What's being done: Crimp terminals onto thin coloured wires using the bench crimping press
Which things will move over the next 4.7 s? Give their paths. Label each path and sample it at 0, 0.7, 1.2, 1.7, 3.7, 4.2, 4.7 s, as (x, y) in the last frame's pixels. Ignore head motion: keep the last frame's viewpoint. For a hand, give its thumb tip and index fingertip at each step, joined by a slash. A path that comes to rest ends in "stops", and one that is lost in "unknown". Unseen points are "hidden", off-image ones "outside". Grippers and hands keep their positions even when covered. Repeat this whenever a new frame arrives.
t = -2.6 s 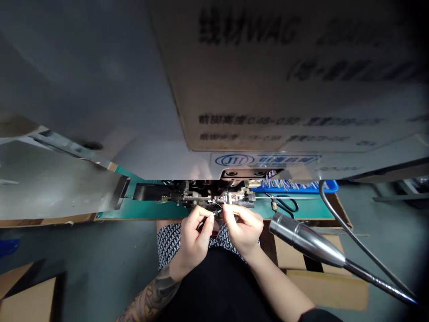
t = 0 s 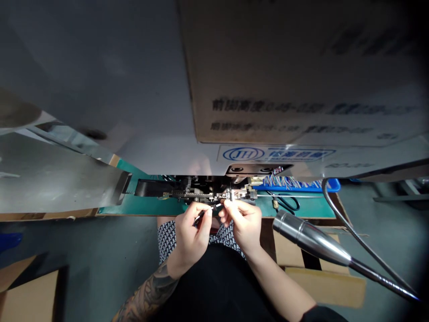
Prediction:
short cable with thin coloured wires: (216, 208) (216, 207) (216, 207) (216, 224) hidden hidden hidden
left hand: (209, 210)/(211, 213) (210, 210)/(212, 213) (210, 210)/(211, 213) (219, 224)/(216, 228) (150, 197)/(150, 193) unknown
right hand: (224, 199)/(221, 211) (222, 195)/(221, 214) (221, 198)/(220, 211) (219, 240)/(222, 233) unknown

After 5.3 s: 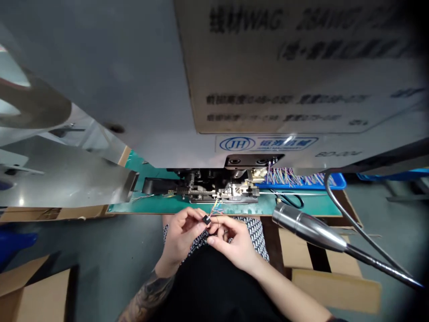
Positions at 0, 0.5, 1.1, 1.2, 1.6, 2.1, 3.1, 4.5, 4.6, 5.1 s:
short cable with thin coloured wires: (206, 219) (208, 222) (220, 228) (220, 228) (222, 226) (222, 213) (220, 205) stops
left hand: (205, 223)/(201, 224) (210, 229)/(204, 226) (211, 236)/(218, 236) (210, 236)/(217, 235) (216, 228)/(219, 224) (214, 215)/(217, 220) (210, 209)/(214, 206) stops
right hand: (205, 243)/(207, 225) (223, 221)/(223, 225) (223, 222)/(222, 227) (227, 217)/(224, 230) (230, 216)/(227, 229) (228, 207)/(226, 215) (223, 195)/(223, 213) stops

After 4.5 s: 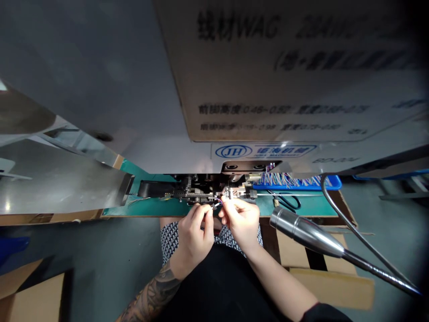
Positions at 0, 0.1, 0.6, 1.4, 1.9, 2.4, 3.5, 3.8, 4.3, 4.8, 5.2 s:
short cable with thin coloured wires: (217, 208) (216, 208) (217, 208) (218, 212) (219, 212) (218, 210) (218, 215) (218, 216) (220, 217) (221, 241) (223, 240)
left hand: (207, 211)/(212, 211) (207, 211)/(212, 211) (207, 210)/(212, 209) (207, 215)/(212, 214) (209, 213)/(213, 214) (208, 211)/(212, 209) (207, 219)/(213, 217) (209, 219)/(215, 218) (211, 222)/(217, 221) (218, 254)/(216, 237) (229, 252)/(224, 226)
right hand: (221, 195)/(220, 215) (220, 197)/(219, 214) (222, 198)/(222, 213) (222, 202)/(221, 213) (225, 200)/(225, 214) (220, 196)/(221, 213) (223, 208)/(220, 211) (225, 206)/(220, 207) (227, 206)/(226, 208) (226, 218)/(228, 222) (223, 217)/(222, 217)

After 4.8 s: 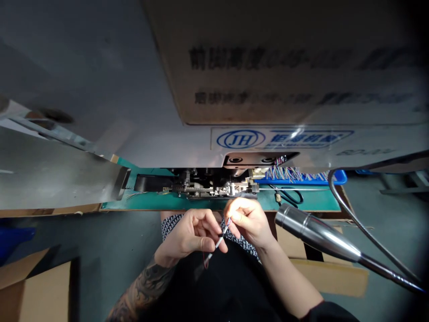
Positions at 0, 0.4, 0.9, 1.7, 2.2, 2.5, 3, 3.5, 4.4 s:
short cable with thin coloured wires: (221, 237) (223, 236) (222, 223) (221, 222) (219, 223) (220, 223) (220, 224) (220, 225) (217, 230)
left hand: (218, 250)/(216, 233) (229, 248)/(225, 221) (223, 230)/(224, 218) (217, 223)/(223, 218) (216, 222)/(222, 219) (215, 223)/(223, 219) (215, 225)/(222, 219) (216, 225)/(223, 220) (219, 231)/(221, 225)
right hand: (227, 213)/(228, 217) (224, 213)/(223, 213) (229, 227)/(229, 220) (232, 225)/(228, 231) (231, 226)/(227, 225) (228, 224)/(225, 222) (229, 223)/(229, 232) (230, 221)/(230, 233) (227, 227)/(224, 230)

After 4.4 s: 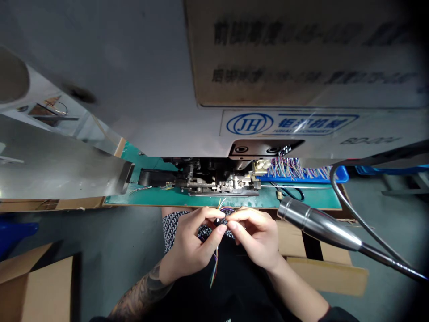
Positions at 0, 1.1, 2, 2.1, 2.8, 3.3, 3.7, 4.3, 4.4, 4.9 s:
left hand: (221, 225)/(224, 219) (220, 219)/(221, 224) (222, 224)/(224, 226) (222, 224)/(223, 227) (223, 225)/(223, 226) (226, 225)/(223, 229) (226, 225)/(223, 230) (226, 225)/(223, 230) (226, 226)/(222, 230) (225, 225)/(223, 225)
right hand: (229, 221)/(226, 224) (221, 223)/(226, 225) (230, 223)/(230, 225) (230, 223)/(229, 226) (229, 224)/(228, 228) (230, 225)/(230, 232) (230, 224)/(229, 231) (228, 221)/(230, 231) (227, 221)/(230, 232) (228, 217)/(226, 221)

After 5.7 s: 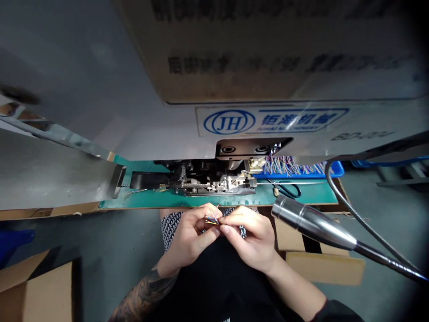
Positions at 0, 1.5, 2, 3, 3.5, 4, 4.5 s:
short cable with thin coloured wires: (215, 222) (204, 216) (201, 220) (195, 227) (196, 228) (196, 225) (213, 217)
dark-handled scissors: (284, 190) hidden (242, 235) (238, 238) (239, 238) (264, 221) (283, 190)
left hand: (224, 227)/(220, 232) (217, 222)/(219, 220) (216, 225)/(216, 225) (216, 228)/(214, 233) (216, 227)/(214, 234) (217, 228)/(213, 233) (218, 231)/(221, 197)

